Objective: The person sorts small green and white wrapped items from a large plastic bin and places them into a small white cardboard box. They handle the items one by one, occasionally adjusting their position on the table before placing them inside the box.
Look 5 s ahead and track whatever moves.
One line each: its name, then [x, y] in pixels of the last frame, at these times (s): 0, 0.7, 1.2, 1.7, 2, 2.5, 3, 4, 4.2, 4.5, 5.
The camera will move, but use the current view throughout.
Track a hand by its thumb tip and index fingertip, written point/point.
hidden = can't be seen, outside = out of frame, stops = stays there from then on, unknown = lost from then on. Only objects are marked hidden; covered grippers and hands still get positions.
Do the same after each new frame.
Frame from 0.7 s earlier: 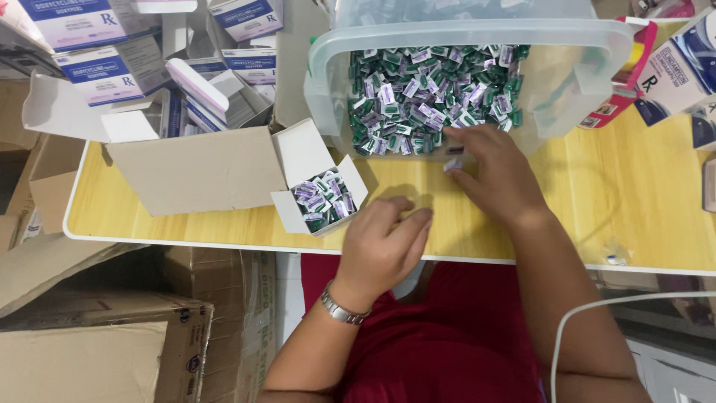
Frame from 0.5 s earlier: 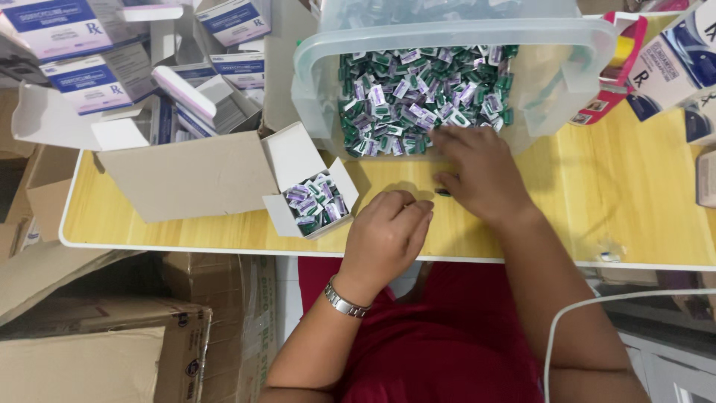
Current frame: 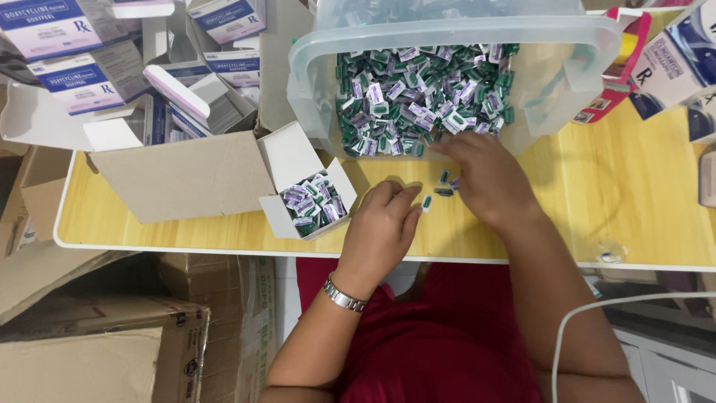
small white cardboard box: [313, 206] [313, 206] [313, 206] [313, 206] [313, 206] [313, 206] [313, 206] [347, 202] [354, 215] [384, 208] [414, 196]
bunch of green and white packets: [445, 186] [437, 186] [449, 206] [480, 184] [483, 194] [435, 175] [378, 152] hidden hidden hidden hidden
bunch of green and white packets: hidden hidden [424, 167] [438, 204] [440, 206] [437, 207] hidden hidden hidden hidden hidden
left hand: [418, 208]/[418, 186] [418, 174]/[415, 146] [422, 176]/[418, 172] [430, 216]/[419, 213] [429, 213]/[439, 199] [434, 207]/[432, 203] [335, 206]/[327, 198] [368, 230]/[312, 198] [378, 240]/[322, 210] [388, 241]/[356, 198] [410, 230]/[406, 186]
right hand: [465, 174]/[435, 147] [420, 219]/[424, 186] [434, 205]/[437, 191] [490, 170]/[487, 160] [477, 170]/[465, 165] [459, 193]/[461, 186] [372, 166]/[371, 145] [381, 197]/[385, 178] [396, 213]/[396, 194] [415, 210]/[420, 193] [456, 173]/[470, 140]

